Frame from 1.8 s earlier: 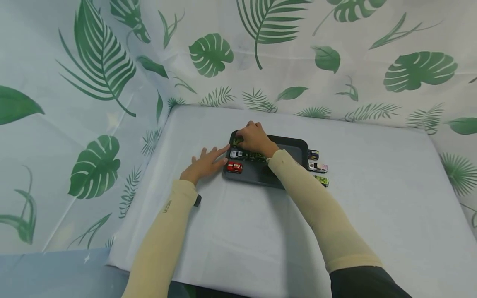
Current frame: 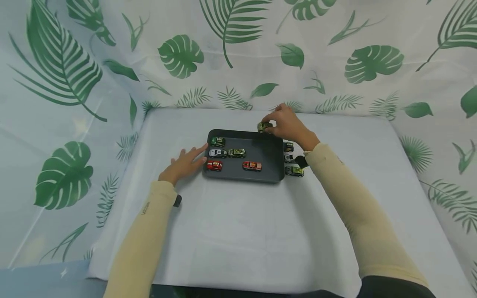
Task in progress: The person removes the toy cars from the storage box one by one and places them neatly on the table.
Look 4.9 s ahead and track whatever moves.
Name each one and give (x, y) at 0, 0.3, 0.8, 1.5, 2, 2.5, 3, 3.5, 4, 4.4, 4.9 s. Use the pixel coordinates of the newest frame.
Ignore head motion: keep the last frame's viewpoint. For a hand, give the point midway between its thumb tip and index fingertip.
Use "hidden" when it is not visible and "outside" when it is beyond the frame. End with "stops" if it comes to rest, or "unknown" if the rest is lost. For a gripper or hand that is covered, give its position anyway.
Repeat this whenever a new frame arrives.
olive green toy car: (265, 127) (284, 128) (305, 136) (307, 147) (305, 148) stops
right hand: (272, 128) (290, 130) (311, 138) (314, 148) (312, 149) (311, 147) (311, 140) (303, 132) (282, 126) (263, 127) (239, 136)

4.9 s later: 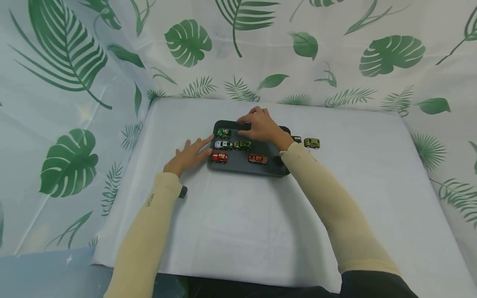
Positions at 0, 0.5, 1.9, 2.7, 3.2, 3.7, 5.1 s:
white and black toy police car: (224, 145) (223, 144) (222, 142) (248, 130) (278, 125) (300, 128) (321, 153)
right hand: (246, 129) (230, 141) (229, 142) (255, 132) (285, 127) (309, 130) (330, 154)

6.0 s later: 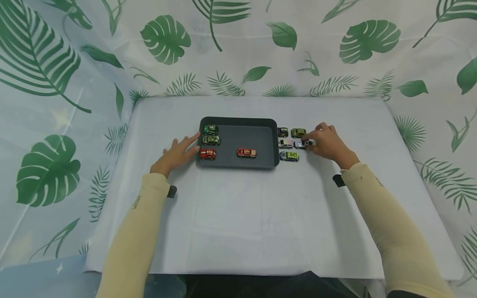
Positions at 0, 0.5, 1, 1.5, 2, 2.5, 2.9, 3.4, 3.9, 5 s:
right hand: (313, 145) (313, 145) (310, 137) (298, 122) (270, 114) (240, 118) (222, 135) (213, 149) (213, 153) (218, 148)

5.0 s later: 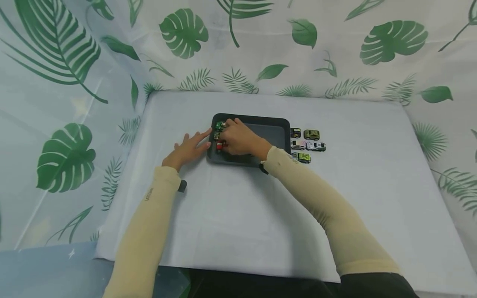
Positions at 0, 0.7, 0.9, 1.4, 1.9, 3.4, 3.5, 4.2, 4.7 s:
red toy van: (224, 146) (251, 133) (262, 131) (284, 129) (307, 134) (325, 161) (324, 161) (321, 161) (316, 161)
right hand: (230, 146) (257, 135) (268, 133) (292, 130) (313, 136) (332, 162) (332, 162) (332, 161) (331, 153)

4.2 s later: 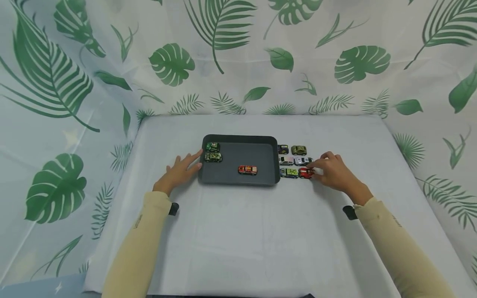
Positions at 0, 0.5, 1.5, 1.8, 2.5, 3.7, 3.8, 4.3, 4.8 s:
bright green toy car: (212, 147) (212, 147) (212, 147) (212, 147) (212, 147) (211, 145) (210, 145) (217, 140) (236, 135)
right hand: (317, 173) (315, 165) (274, 134) (257, 130) (228, 137) (218, 146) (219, 145) (225, 140) (244, 135)

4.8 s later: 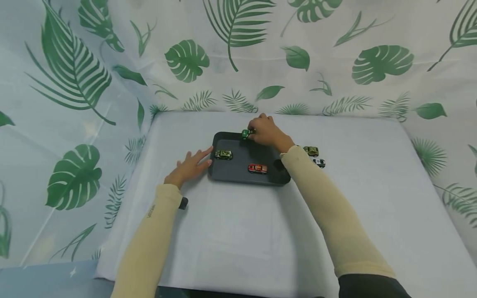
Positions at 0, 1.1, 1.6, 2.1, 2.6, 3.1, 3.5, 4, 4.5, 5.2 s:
bright green toy car: (248, 133) (293, 131) (315, 136) (330, 144) (330, 153) (327, 153) (326, 152) (326, 152) (326, 152) hidden
right hand: (256, 134) (301, 132) (325, 138) (339, 147) (340, 154) (337, 154) (336, 153) (337, 145) (326, 135) (291, 125)

